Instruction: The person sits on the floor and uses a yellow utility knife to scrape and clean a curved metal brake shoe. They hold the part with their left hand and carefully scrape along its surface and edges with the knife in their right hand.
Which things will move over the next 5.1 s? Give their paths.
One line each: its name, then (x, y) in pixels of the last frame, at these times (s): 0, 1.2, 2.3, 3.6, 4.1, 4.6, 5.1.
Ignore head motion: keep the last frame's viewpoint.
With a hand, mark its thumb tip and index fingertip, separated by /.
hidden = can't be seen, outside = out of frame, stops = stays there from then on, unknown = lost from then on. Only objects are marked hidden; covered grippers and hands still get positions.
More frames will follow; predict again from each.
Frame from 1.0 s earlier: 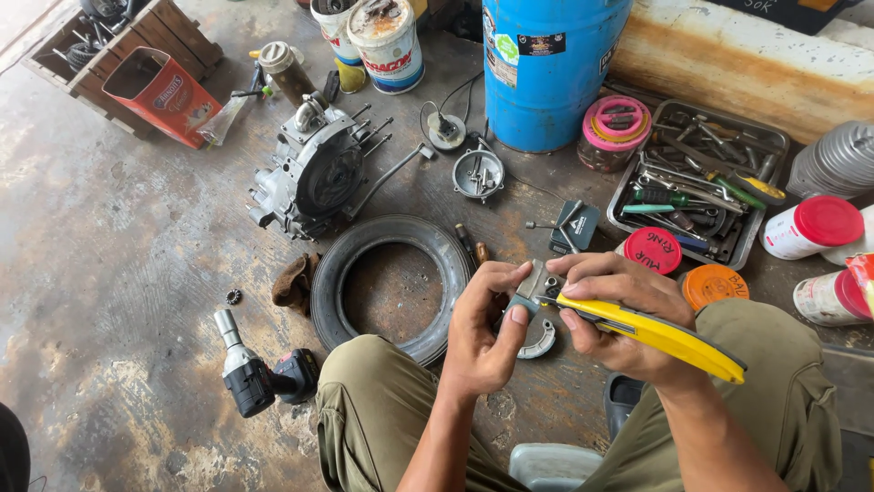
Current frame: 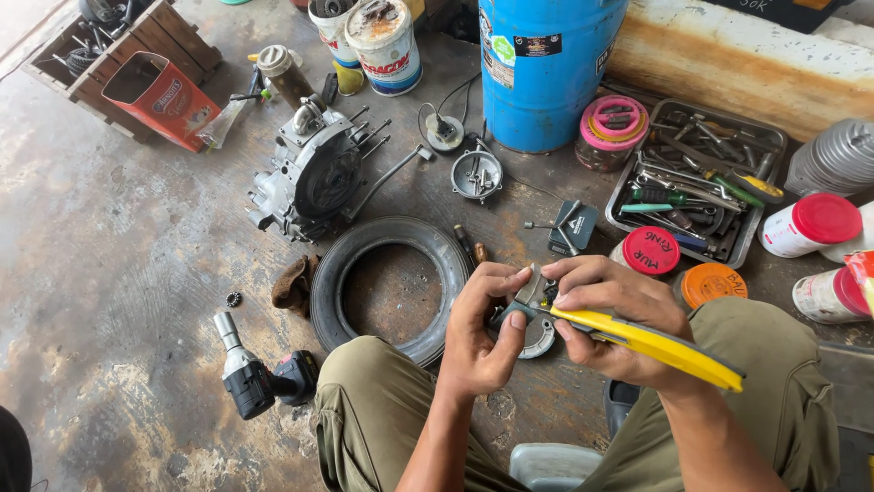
yellow utility knife: (650, 344) (669, 327) (648, 324) (662, 318) (647, 309) (647, 297) (673, 291)
left hand: (522, 313)/(531, 279) (533, 331)/(538, 279) (523, 309)/(532, 268) (524, 315)/(543, 283) (528, 310)/(547, 294) (529, 308)/(550, 293) (498, 275)/(530, 262)
right hand: (551, 320)/(559, 310) (574, 320)/(581, 299) (561, 308)/(569, 289) (572, 319)/(578, 299) (562, 312)/(561, 302) (567, 312)/(565, 305) (576, 295)/(578, 280)

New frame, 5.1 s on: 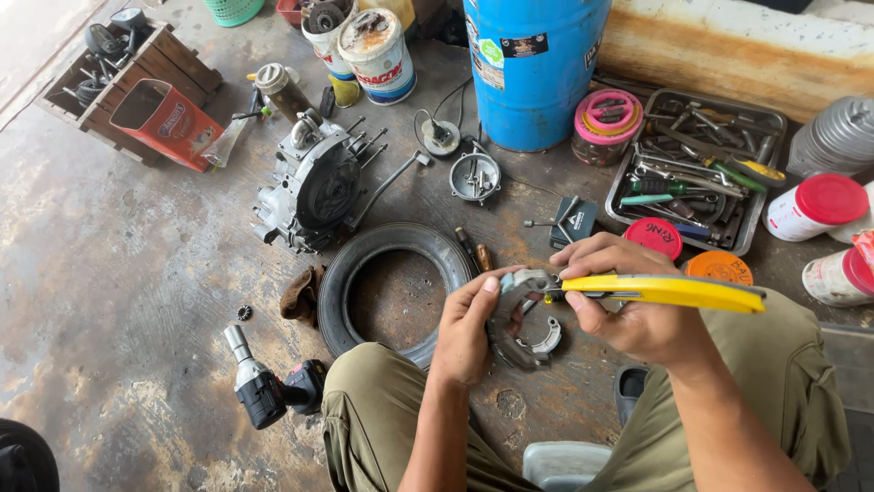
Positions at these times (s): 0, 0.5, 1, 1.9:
yellow utility knife: (660, 290) (613, 316) (610, 321) (602, 329)
curved metal brake shoe: (501, 314) (518, 331) stops
right hand: (564, 299)/(566, 283) (531, 299)/(544, 288) (533, 286)/(549, 281) (526, 296)/(540, 291)

